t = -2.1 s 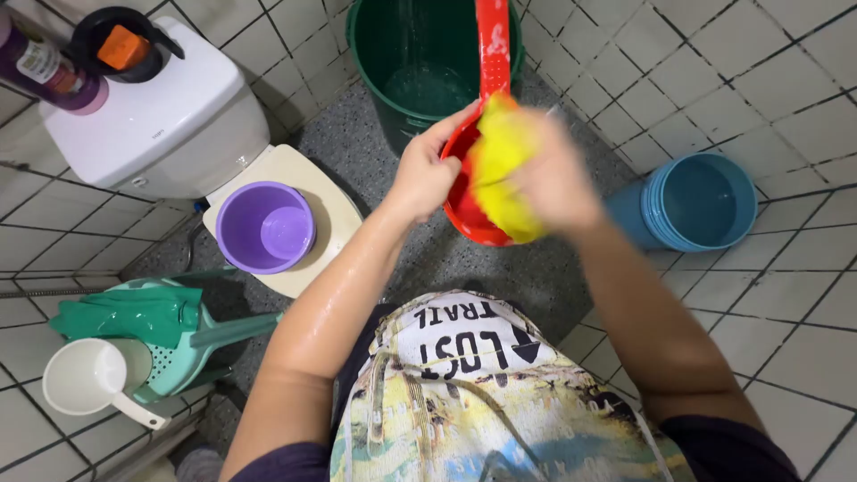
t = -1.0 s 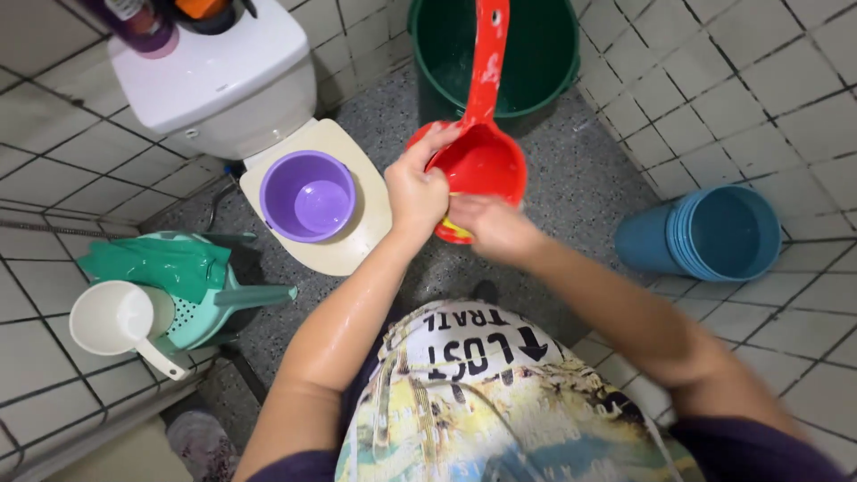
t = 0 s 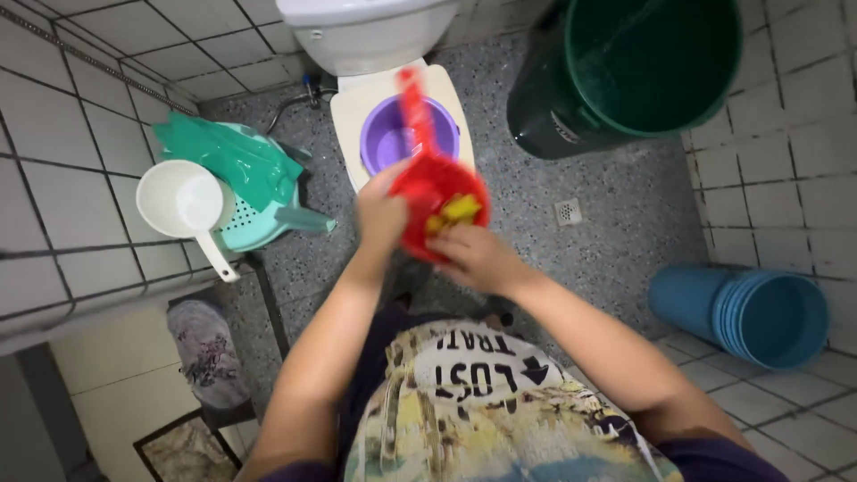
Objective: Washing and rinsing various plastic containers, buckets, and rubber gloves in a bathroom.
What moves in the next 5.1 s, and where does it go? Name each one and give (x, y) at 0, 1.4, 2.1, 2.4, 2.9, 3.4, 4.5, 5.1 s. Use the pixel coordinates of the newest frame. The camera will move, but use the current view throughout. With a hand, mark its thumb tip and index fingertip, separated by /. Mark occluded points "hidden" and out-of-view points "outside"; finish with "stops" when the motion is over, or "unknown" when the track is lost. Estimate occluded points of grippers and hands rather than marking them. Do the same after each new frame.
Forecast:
red plastic water dipper: (438, 198) (398, 136) (420, 129) stops
yellow cleaning cloth: (455, 213) (403, 129) (403, 129) (403, 129) (403, 129) (403, 129) hidden (405, 122)
small purple patterned bucket: (406, 137) (550, 194) (703, 273) (771, 285) (774, 233) (756, 258) (517, 94) (516, 93)
left hand: (402, 194)/(408, 163) (386, 162)/(378, 141) (492, 202)/(493, 190) (585, 263)/(587, 255) (666, 258)/(666, 250) (649, 259)/(647, 252) (435, 127)/(437, 132) (449, 133)/(438, 134)
right hand: (439, 269)/(432, 245) (543, 237)/(549, 227) (680, 310)/(689, 310) (727, 301)/(734, 310) (722, 247)/(736, 248) (770, 301)/(774, 294) (470, 163)/(477, 154) (457, 169)/(465, 165)

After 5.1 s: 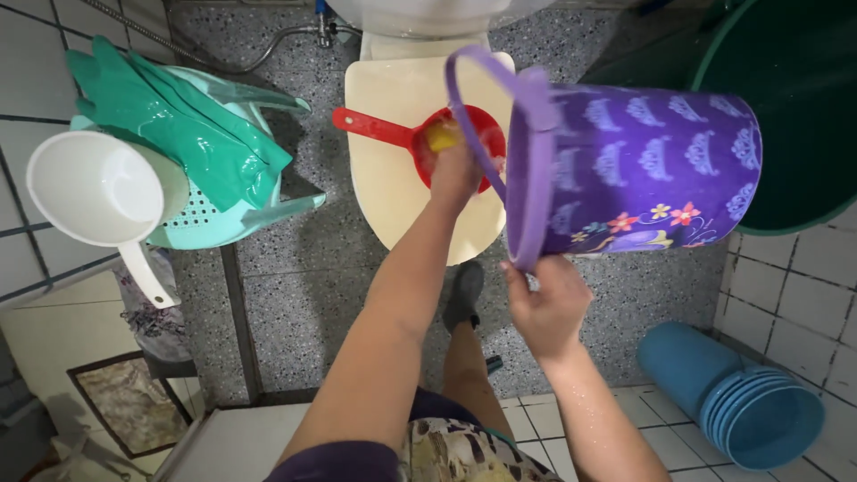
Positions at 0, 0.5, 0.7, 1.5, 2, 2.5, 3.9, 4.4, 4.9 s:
yellow cleaning cloth: (443, 137) (479, 157) (479, 157) (479, 157) (479, 157) (463, 157) (458, 148) (475, 178) hidden
small purple patterned bucket: (623, 171) (660, 301) (712, 374) (796, 434) stops
left hand: (497, 162)/(481, 156) (575, 275)/(585, 259) (630, 329)/(640, 317) (662, 332)/(669, 324) (443, 188)/(443, 174) (446, 141)/(465, 146) (446, 139)/(458, 142) (466, 150)/(463, 158) (450, 143)/(452, 139)
right hand: (506, 263)/(520, 264) (668, 355)/(672, 352) (677, 410)/(680, 402) (693, 351)/(692, 344) (476, 199)/(474, 187) (464, 148)/(464, 138) (456, 159)/(456, 145) (470, 159)/(460, 161) (440, 176)/(440, 154)

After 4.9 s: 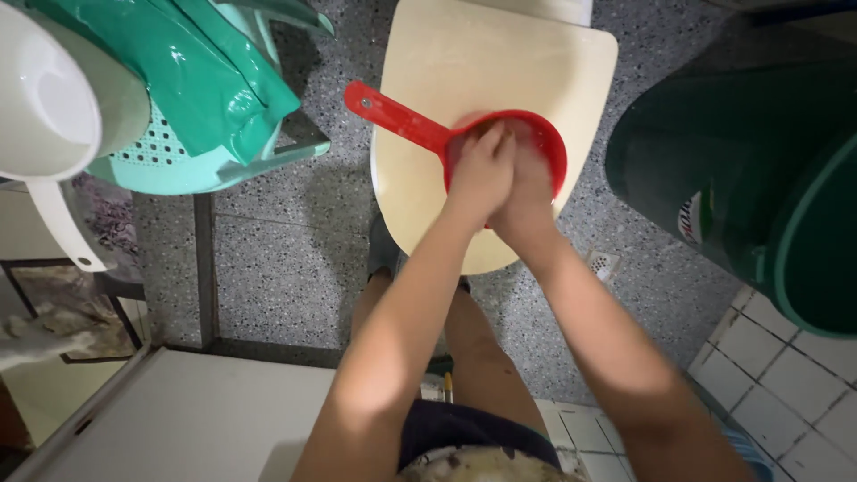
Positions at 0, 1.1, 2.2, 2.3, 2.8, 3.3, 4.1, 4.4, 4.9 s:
red plastic water dipper: (501, 161) (520, 153) (513, 183) (518, 181) (516, 184) (526, 194) (519, 171) stops
yellow cleaning cloth: hidden hidden (511, 127) (509, 71) (513, 75) (519, 113) (533, 185) (539, 187) (549, 189)
left hand: (504, 132)/(505, 126) (497, 163)/(510, 118) (451, 90)/(448, 66) (432, 66)/(479, 50) (488, 102)/(478, 98) (487, 178)/(499, 138) (487, 155)/(506, 141) (487, 139)/(508, 135) (565, 185)/(558, 188)
right hand: (480, 172)/(488, 144) (508, 146)/(499, 149) (513, 141)/(519, 108) (478, 116)/(498, 74) (576, 65)/(546, 70) (495, 176)/(493, 160) (555, 172)/(557, 161) (501, 155)/(512, 147) (586, 174)/(558, 153)

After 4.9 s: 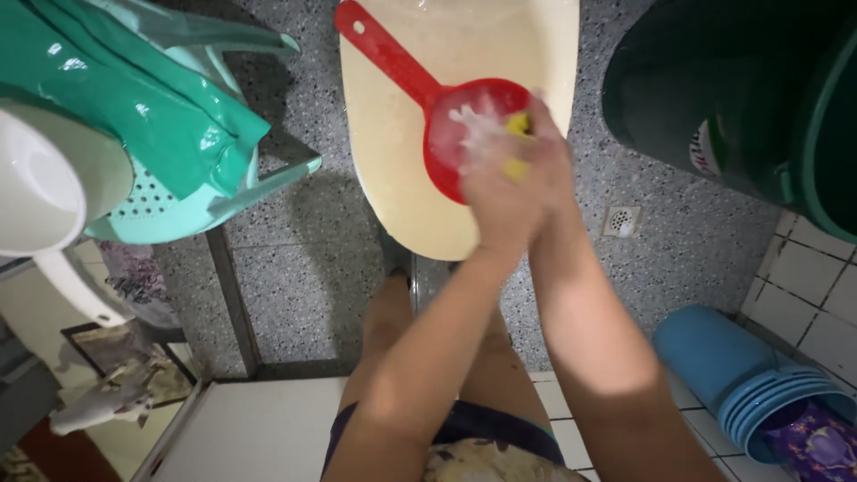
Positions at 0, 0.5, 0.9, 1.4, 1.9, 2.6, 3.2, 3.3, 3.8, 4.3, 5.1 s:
red plastic water dipper: (482, 137) (482, 137) (482, 137) (482, 137) (482, 137) (482, 137) (547, 217) (570, 227) (618, 310) (702, 400) (818, 416)
yellow cleaning cloth: (517, 142) (494, 137) (513, 146) (546, 162) (512, 145) (513, 196) (514, 237) (523, 250) (586, 312) (644, 365) (739, 377)
small purple patterned bucket: (817, 442) (817, 442) (817, 442) (817, 442) (817, 442) (817, 442) (817, 442) (817, 442) (817, 442) (817, 442) (786, 428)
left hand: (531, 133)/(527, 139) (518, 120)/(504, 130) (483, 137)/(462, 101) (543, 188)/(561, 139) (517, 137)/(524, 121) (529, 114)/(504, 141) (534, 245)/(544, 197) (540, 261)/(553, 220) (599, 320)/(613, 293) (669, 391)/(663, 383) (754, 406)/(761, 407)
right hand: (557, 119)/(525, 104) (516, 113)/(499, 120) (473, 131)/(476, 130) (594, 134)/(549, 121) (523, 171)/(521, 103) (455, 184)/(465, 162) (561, 230)/(558, 214) (573, 258)/(573, 241) (583, 322)/(586, 307) (664, 392)/(670, 393) (833, 478)/(811, 466)

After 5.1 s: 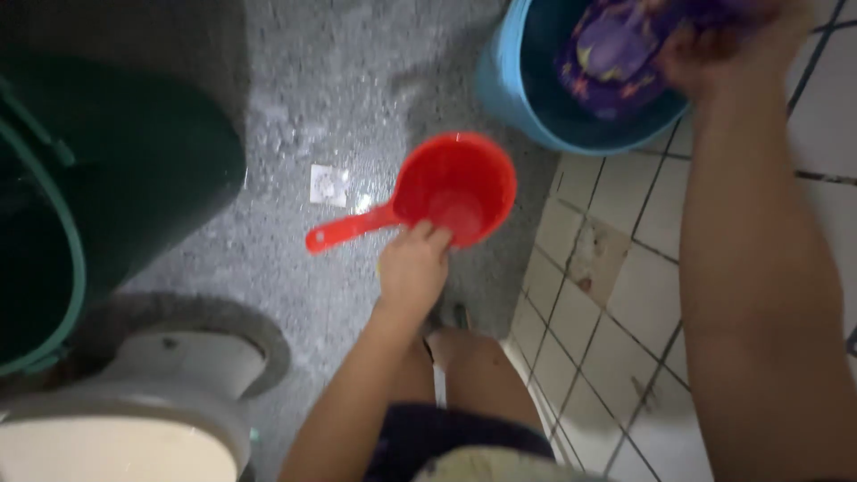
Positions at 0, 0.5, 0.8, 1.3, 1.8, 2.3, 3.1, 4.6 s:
red plastic water dipper: (453, 190) (477, 129) (469, 136) (446, 194) (207, 468) outside outside outside
yellow cleaning cloth: (371, 291) (385, 237) (381, 238) (376, 266) (307, 381) (254, 470) (201, 416) (615, 45)
small purple patterned bucket: (636, 47) (641, 33) (614, 52) (664, 71) (426, 265) (216, 468) outside (535, 332)
left hand: (441, 251)/(444, 242) (454, 212)/(460, 200) (449, 212)/(455, 203) (436, 254)/(442, 242) (305, 422)/(297, 415) outside outside (453, 262)/(447, 249)
right hand: outside/(732, 15) (624, 70)/(627, 65) (588, 115)/(594, 107) (690, 138)/(710, 98) (481, 340)/(470, 295) outside outside (579, 413)/(589, 380)

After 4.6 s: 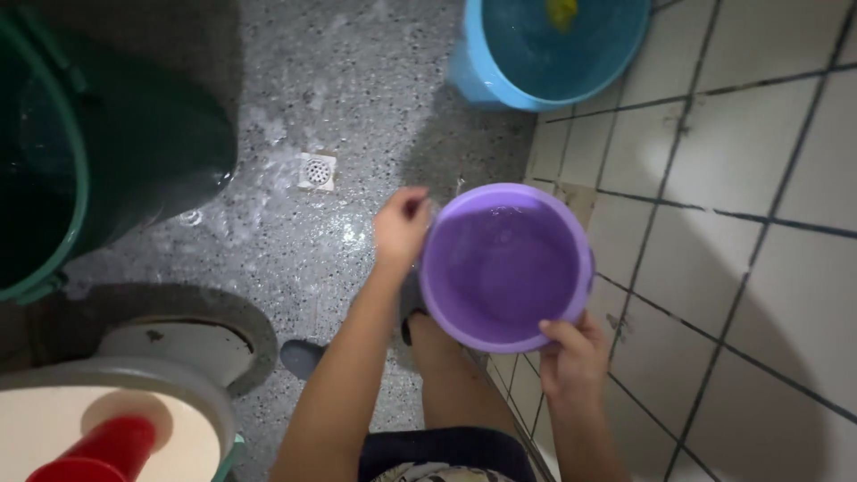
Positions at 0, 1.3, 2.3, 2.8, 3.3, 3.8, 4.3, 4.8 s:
red plastic water dipper: (96, 455) outside outside outside outside outside outside outside
small purple patterned bucket: (506, 268) outside outside outside outside outside outside outside
left hand: (427, 202)/(422, 192) (59, 454)/(55, 466) outside outside outside (196, 461)/(176, 447) (173, 421)/(179, 417) (155, 418)/(163, 414)
right hand: (546, 326)/(555, 297) outside outside outside outside outside outside outside

